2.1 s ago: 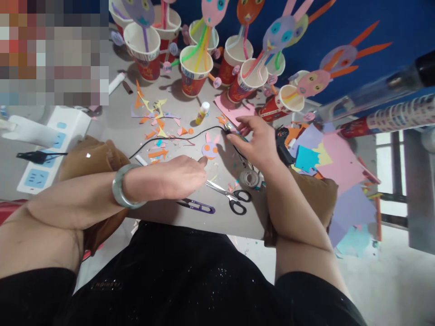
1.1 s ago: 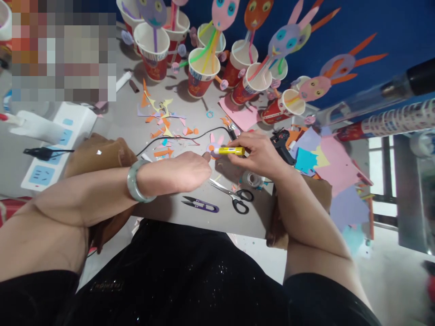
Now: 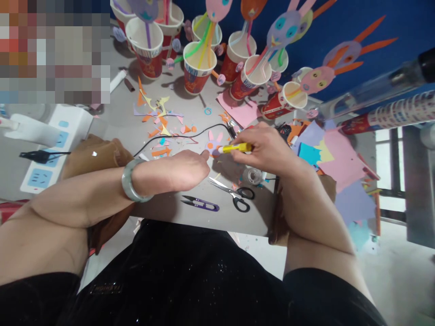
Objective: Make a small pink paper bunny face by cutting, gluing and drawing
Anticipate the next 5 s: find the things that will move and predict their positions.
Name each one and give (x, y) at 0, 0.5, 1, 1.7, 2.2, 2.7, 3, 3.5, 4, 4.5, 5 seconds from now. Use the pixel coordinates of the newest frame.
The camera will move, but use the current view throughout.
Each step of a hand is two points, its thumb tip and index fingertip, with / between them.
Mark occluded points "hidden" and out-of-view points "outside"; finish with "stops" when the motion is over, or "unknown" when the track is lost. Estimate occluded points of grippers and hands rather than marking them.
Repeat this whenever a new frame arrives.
yellow glue stick: (235, 148) (245, 143) (226, 153) (286, 119) (275, 127) (270, 128) (278, 129) stops
tiny yellow paper piece: hidden hidden hidden hidden (227, 144) (226, 148) (228, 150) (228, 160) (233, 153) (233, 153) (232, 156)
left hand: (189, 170)/(203, 163) (192, 169)/(196, 172) (193, 169)/(198, 171) (204, 164)/(201, 170) (226, 145)/(224, 150) (225, 148)/(223, 153) (225, 150)/(224, 156) (225, 164)/(219, 169) (226, 150)/(223, 159) (227, 156)/(226, 159) (225, 157)/(225, 160)
right hand: (232, 150)/(233, 152) (243, 146)/(240, 145) (221, 155)/(223, 158) (280, 127)/(273, 125) (263, 131)/(271, 126) (261, 134)/(267, 129) (273, 136)/(281, 119) (229, 162)/(232, 159) (235, 149)/(237, 153) (235, 152)/(235, 150) (229, 157)/(233, 157)

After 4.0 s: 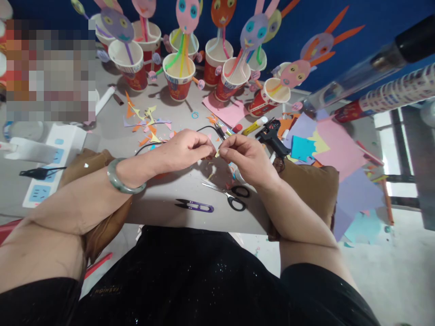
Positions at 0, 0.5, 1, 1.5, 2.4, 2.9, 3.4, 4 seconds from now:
left hand: (210, 151)/(209, 160) (212, 157)/(211, 160) (210, 158)/(210, 161) (210, 159)/(208, 161) (208, 159)/(208, 161) (205, 160)/(209, 163) (197, 125)/(198, 105) (218, 150)/(219, 146)
right hand: (217, 149)/(221, 153) (217, 152)/(219, 150) (213, 158)/(218, 157) (213, 160)/(217, 157) (213, 159)/(217, 158) (215, 156)/(218, 157) (217, 148)/(223, 152) (220, 142)/(224, 148)

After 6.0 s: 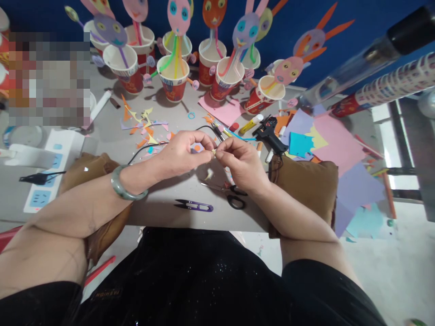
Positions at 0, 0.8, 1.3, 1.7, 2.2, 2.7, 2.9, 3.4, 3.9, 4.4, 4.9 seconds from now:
tiny yellow paper piece: (214, 153) (214, 153) (214, 153) (214, 152) (214, 149) (212, 152) (212, 153) (202, 154) stops
left hand: (211, 154)/(211, 155) (212, 155)/(210, 156) (210, 155)/(212, 156) (211, 156)/(207, 158) (210, 151)/(209, 154) (207, 149)/(208, 149) (190, 146)/(194, 149) (182, 170)/(188, 173) (178, 169)/(194, 157) (180, 169)/(197, 157) (181, 166)/(196, 158)
right hand: (213, 152)/(219, 155) (213, 152)/(220, 156) (213, 151)/(220, 155) (215, 151)/(221, 155) (216, 147)/(219, 153) (210, 150)/(216, 154) (208, 152)/(214, 155) (200, 155)/(207, 157) (202, 155)/(206, 157) stops

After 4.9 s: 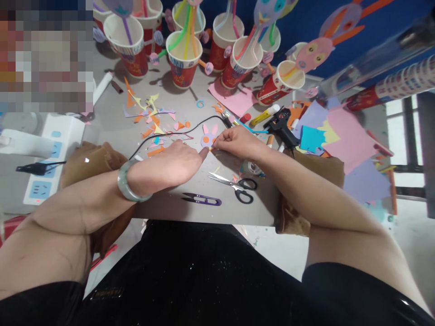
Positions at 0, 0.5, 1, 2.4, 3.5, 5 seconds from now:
left hand: (190, 159)/(204, 150) (189, 161)/(204, 150) (191, 160)/(204, 150) (193, 155)/(197, 155) (193, 155)/(199, 156) (192, 158)/(203, 154)
right hand: (214, 145)/(218, 150) (218, 157)/(214, 158) (216, 156)/(212, 153) (218, 159)/(213, 152) (210, 165)/(213, 151) (285, 169)/(285, 150)

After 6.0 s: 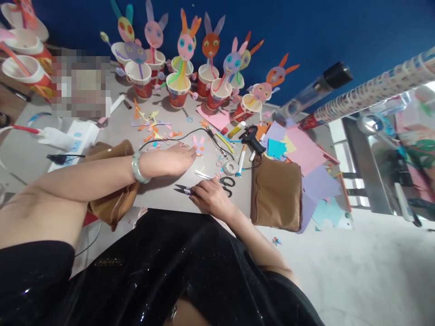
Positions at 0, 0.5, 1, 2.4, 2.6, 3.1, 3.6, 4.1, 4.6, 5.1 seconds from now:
purple thread snips: (188, 191) (197, 184) stops
black gel pen: (213, 139) (213, 139) (215, 140) (248, 208) (250, 210) (245, 202) (245, 193) (245, 189) (244, 180) (238, 157)
left hand: (187, 159)/(195, 157) (191, 162)/(197, 163) (184, 165)/(202, 161) (228, 214)/(216, 208) (226, 217)/(218, 214) (224, 207)/(214, 207) (225, 198)/(223, 200) (225, 191)/(229, 193) (221, 183)/(220, 189) (224, 168)/(219, 175)
right hand: (191, 194)/(192, 190) (217, 152)/(221, 151) (219, 141)/(221, 146) (235, 213)/(230, 207) (231, 214)/(223, 211) (223, 203)/(218, 203) (226, 194)/(219, 192) (226, 190)/(218, 189) (225, 180)/(217, 181) (224, 158)/(218, 165)

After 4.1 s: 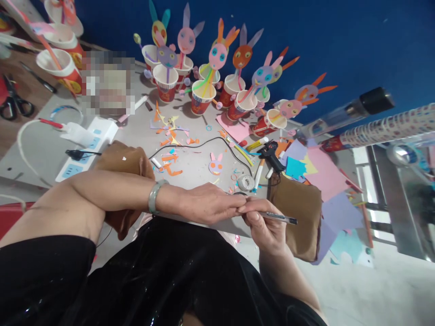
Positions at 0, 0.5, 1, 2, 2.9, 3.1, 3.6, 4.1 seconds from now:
black gel pen: (271, 216) (272, 207) (269, 180) (261, 180) (261, 173) (265, 179) (251, 139) (235, 125)
left hand: (249, 214)/(248, 214) (244, 205)/(238, 208) (250, 189)/(239, 193) (244, 188)/(235, 192) (239, 182)/(216, 186) (243, 196)/(221, 202) (188, 139)/(189, 140) (189, 141)/(189, 142)
right hand: (249, 212)/(238, 210) (250, 202)/(240, 201) (252, 178)/(243, 184) (245, 177)/(235, 182) (260, 165)/(249, 172) (258, 174)/(247, 180) (245, 147)/(234, 143) (235, 143)/(229, 142)

